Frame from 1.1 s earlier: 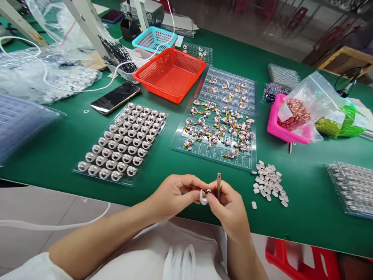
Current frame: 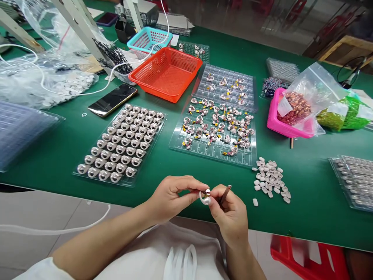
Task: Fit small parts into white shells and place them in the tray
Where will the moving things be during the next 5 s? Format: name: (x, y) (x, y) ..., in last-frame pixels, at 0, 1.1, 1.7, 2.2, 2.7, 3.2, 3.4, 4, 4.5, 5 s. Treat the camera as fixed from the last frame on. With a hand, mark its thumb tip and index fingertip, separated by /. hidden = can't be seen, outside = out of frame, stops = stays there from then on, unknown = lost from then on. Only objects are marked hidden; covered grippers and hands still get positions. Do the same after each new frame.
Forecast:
white earbud shell: (205, 197) (202, 199) (207, 197) (203, 196) (196, 188) (198, 187) (207, 187) (204, 183) (198, 186) (195, 187)
metal tweezers: (225, 194) (219, 191) (224, 187) (223, 189) (254, 209) (326, 236) (275, 215) (271, 199) (203, 213) (195, 211)
left hand: (201, 194)/(209, 192) (202, 199)/(208, 196) (205, 203)/(207, 194) (207, 197)/(206, 192) (203, 191)/(202, 188) (200, 187)/(201, 187) (206, 187)/(208, 188) (208, 183)/(208, 183) (202, 185)/(202, 183) (201, 186)/(199, 182)
right hand: (209, 196)/(207, 203) (204, 201)/(207, 197) (207, 193)/(207, 193) (206, 193)/(206, 193) (253, 208)/(232, 196) (308, 224)/(293, 214) (270, 209)/(266, 203) (264, 192)/(262, 190) (205, 205)/(200, 190) (203, 204)/(196, 189)

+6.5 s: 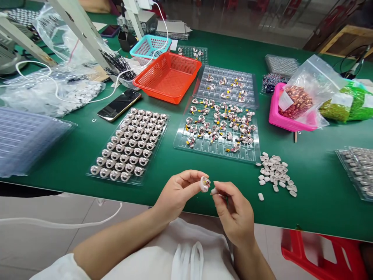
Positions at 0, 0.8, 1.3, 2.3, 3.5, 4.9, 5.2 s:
white earbud shell: (205, 184) (204, 184) (207, 188) (203, 190) (206, 196) (210, 199) (209, 199)
metal tweezers: (225, 198) (208, 200) (225, 198) (230, 208) (227, 193) stops
left hand: (208, 183)/(207, 180) (207, 183)/(207, 180) (210, 186)/(209, 183) (207, 188)/(207, 185) (204, 192)/(211, 187) (202, 196)/(215, 190) (203, 195)/(215, 190)
right hand: (216, 197)/(212, 186) (213, 198)/(206, 187) (214, 195)/(215, 183) (214, 201)/(214, 200) (210, 195)/(211, 195) (212, 197)/(209, 196) (212, 197)/(208, 193)

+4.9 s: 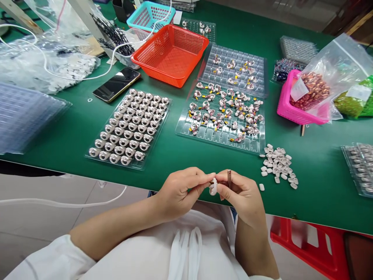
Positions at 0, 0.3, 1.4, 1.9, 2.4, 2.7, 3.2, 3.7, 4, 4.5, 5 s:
white earbud shell: (213, 187) (212, 187) (217, 190) (211, 190) (212, 194) (226, 192) (223, 196) (216, 187) (199, 180) (136, 163) (134, 164)
metal tweezers: (230, 180) (229, 182) (231, 186) (227, 191) (224, 194) (233, 180) (234, 184) (226, 186) (207, 185) (207, 184) (203, 187)
small white cap: (214, 181) (214, 181) (218, 185) (212, 184) (214, 189) (220, 188) (217, 192) (213, 183) hidden hidden hidden
left hand: (205, 183)/(219, 179) (207, 182)/(220, 178) (211, 188)/(226, 181) (208, 186)/(222, 184) (215, 190)/(209, 176) (221, 215)/(225, 173) (221, 205)/(230, 176) (217, 206)/(223, 178) (197, 189)/(197, 187) (130, 168)/(136, 166) (123, 168)/(135, 171)
right hand: (215, 185)/(211, 184) (215, 185)/(211, 181) (218, 187)/(214, 187) (213, 188)/(209, 184) (211, 194)/(204, 186) (221, 190)/(211, 187) (218, 195)/(210, 194) (212, 187)/(207, 185) (201, 183)/(193, 173) (201, 182)/(194, 174) (196, 187)/(188, 181)

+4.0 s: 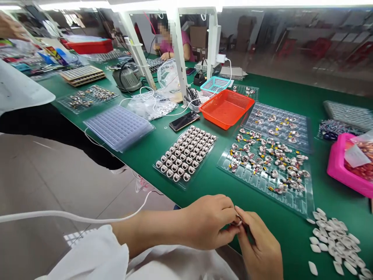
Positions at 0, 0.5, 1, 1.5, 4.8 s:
white earbud shell: (238, 220) (185, 183) (182, 183) stops
metal tweezers: (247, 229) (245, 228) (241, 231) (246, 245) hidden
left hand: (237, 229)/(236, 227) (181, 186)/(186, 186) (176, 184)/(181, 189) (188, 182)/(193, 180) (159, 162)/(167, 165)
right hand: (239, 224)/(233, 210) (238, 224)/(232, 211) (232, 227)/(226, 217) (237, 236)/(227, 227) unknown

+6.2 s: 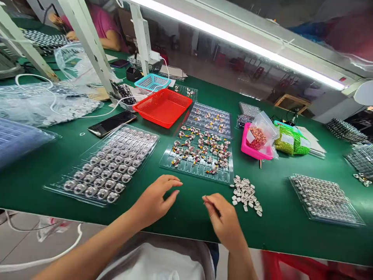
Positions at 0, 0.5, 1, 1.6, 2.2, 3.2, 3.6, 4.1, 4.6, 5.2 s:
metal tweezers: (215, 208) (220, 170) (202, 196) (198, 201) (198, 203) (202, 217) (201, 211) (200, 207) (202, 203) (201, 218)
white earbud shell with wired parts: (212, 171) (212, 172) (186, 198) (183, 207) (185, 204) (186, 204) (184, 206) (186, 201) (188, 205) (189, 205)
left hand: (175, 190)/(181, 187) (183, 193)/(188, 193) (185, 207)/(191, 191) (184, 213)/(187, 206) (185, 212)/(190, 206) (186, 209)/(190, 203) (187, 206)/(188, 203) (187, 201)/(188, 199) (186, 206)/(192, 204) (185, 204)/(194, 202)
right hand: (211, 202)/(204, 200) (217, 170)/(215, 169) (195, 201)/(194, 201) (190, 203)/(189, 207) (188, 210)/(186, 214) (192, 216)/(188, 213) (189, 218)/(190, 204) (190, 208)/(187, 208) (193, 206)/(190, 209) (195, 210)/(192, 208)

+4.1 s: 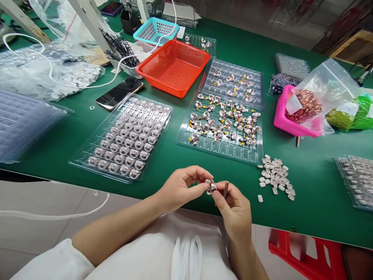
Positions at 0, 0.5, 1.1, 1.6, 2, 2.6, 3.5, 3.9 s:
metal tweezers: (226, 191) (228, 187) (227, 202) (225, 199) (225, 199) (228, 198) (231, 202) (231, 208)
left hand: (212, 185)/(211, 181) (210, 189)/(216, 187) (209, 187)/(219, 185) (215, 187)/(215, 182) (211, 187)/(211, 184) (219, 192)/(216, 184) (218, 195)/(216, 191) (218, 198)/(213, 193)
right hand: (214, 191)/(210, 190) (217, 189)/(214, 190) (219, 193)/(216, 191) (218, 192)/(216, 190) (217, 192)/(215, 190) (220, 192)/(218, 190) (217, 194)/(215, 189) (218, 198)/(214, 196)

